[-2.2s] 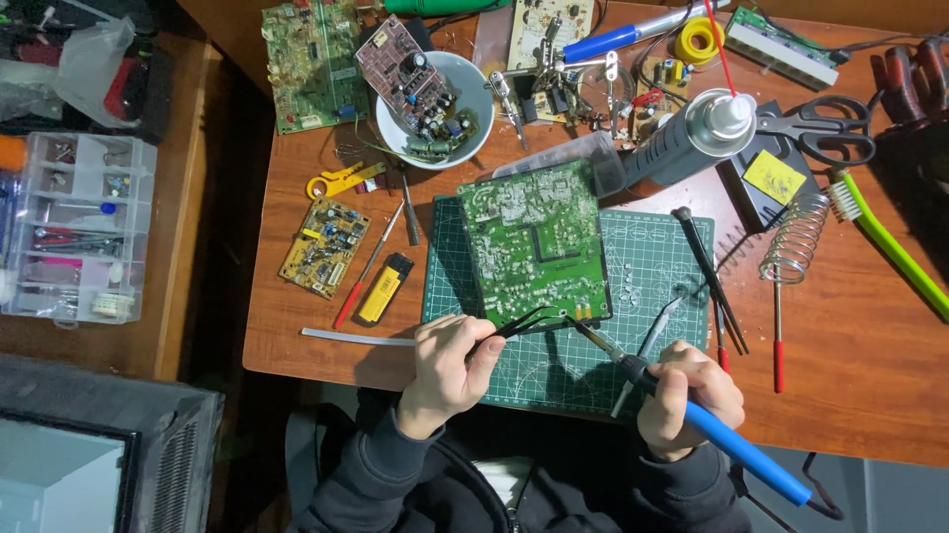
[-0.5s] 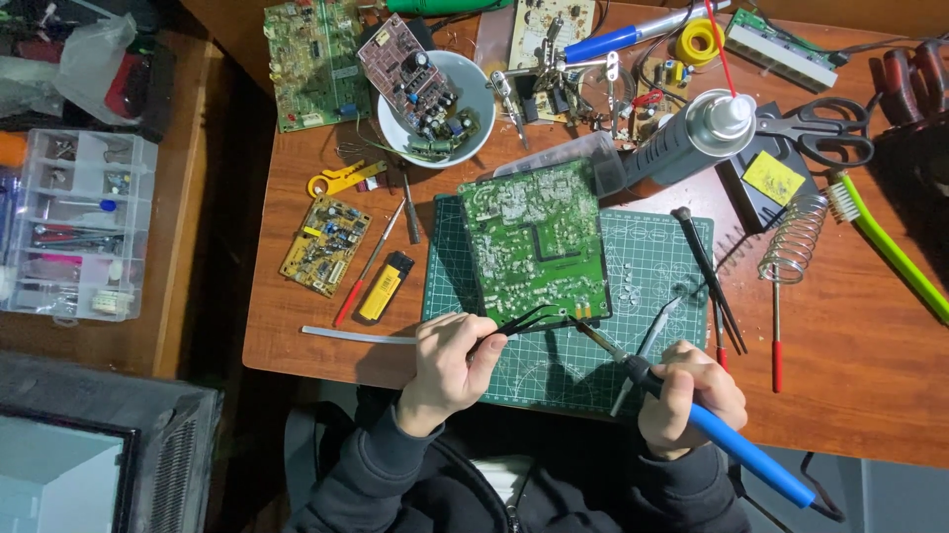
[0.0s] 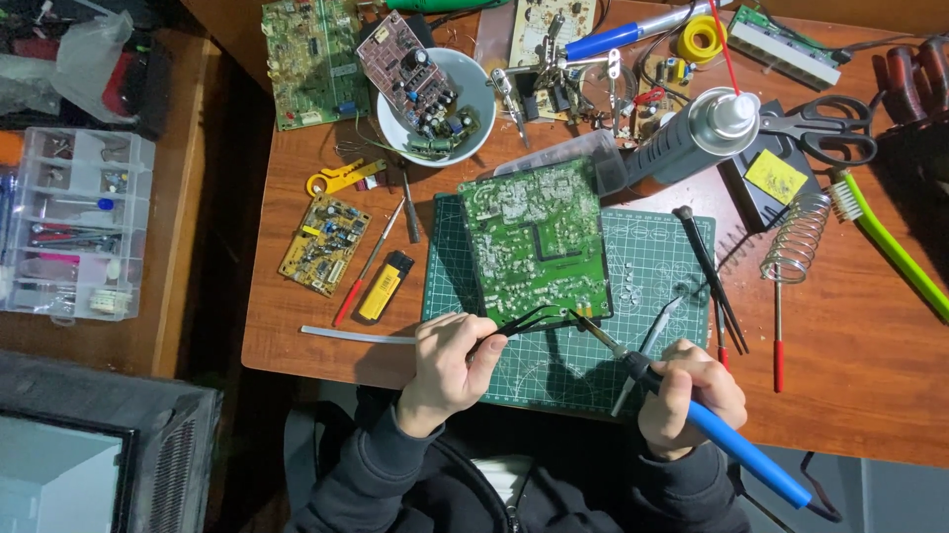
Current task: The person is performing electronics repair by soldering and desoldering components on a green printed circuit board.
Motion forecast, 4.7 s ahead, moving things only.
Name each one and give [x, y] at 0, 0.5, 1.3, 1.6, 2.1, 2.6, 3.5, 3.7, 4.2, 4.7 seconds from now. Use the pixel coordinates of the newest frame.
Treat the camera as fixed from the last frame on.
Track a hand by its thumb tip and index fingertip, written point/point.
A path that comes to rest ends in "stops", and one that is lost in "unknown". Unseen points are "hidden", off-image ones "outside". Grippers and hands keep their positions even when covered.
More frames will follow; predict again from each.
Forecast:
blue-handled soldering iron: [698, 413] [693, 412] [712, 400] [715, 406] [707, 408] [710, 413] [705, 415] [704, 412] [700, 413] [697, 412]
black curved tweezers: [500, 329] [501, 330] [475, 312] [479, 322] stops
left hand: [500, 340]/[493, 340] [499, 339]/[493, 339] [514, 318]/[470, 332] [512, 316]/[470, 332] [512, 320]/[472, 332] [509, 316]/[472, 331] stops
right hand: [678, 366]/[666, 379] [674, 366]/[664, 378] [672, 343]/[667, 368] [673, 358]/[667, 375] [668, 365]/[662, 378] [677, 367]/[668, 379] [674, 368]/[667, 378] [673, 366]/[666, 376] stops

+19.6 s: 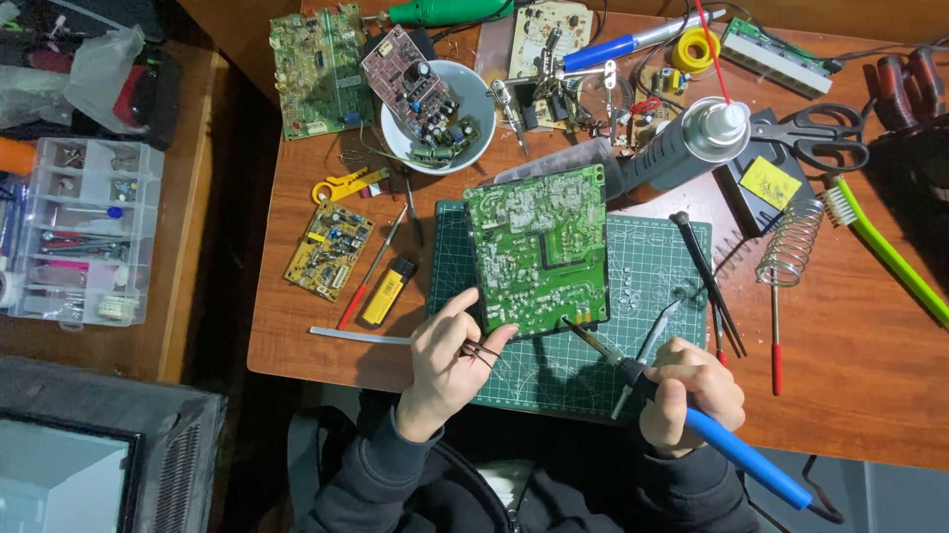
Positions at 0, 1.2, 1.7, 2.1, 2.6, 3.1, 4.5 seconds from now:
blue-handled soldering iron: [691, 417] [689, 420] [686, 413] [695, 408] [709, 391] [689, 381] [696, 407]
black curved tweezers: [472, 348] [470, 348] [472, 350] [473, 347] [476, 326] stops
left hand: [510, 330]/[472, 348] [511, 329]/[472, 349] [511, 330]/[472, 350] [511, 331]/[469, 344] [507, 321]/[470, 337] [506, 321]/[473, 288] [505, 323]/[467, 334]
right hand: [667, 375]/[654, 380] [668, 377]/[654, 387] [662, 368]/[655, 379] [665, 360]/[669, 378] [681, 372]/[668, 354] [653, 358]/[666, 351] [648, 357]/[658, 373]

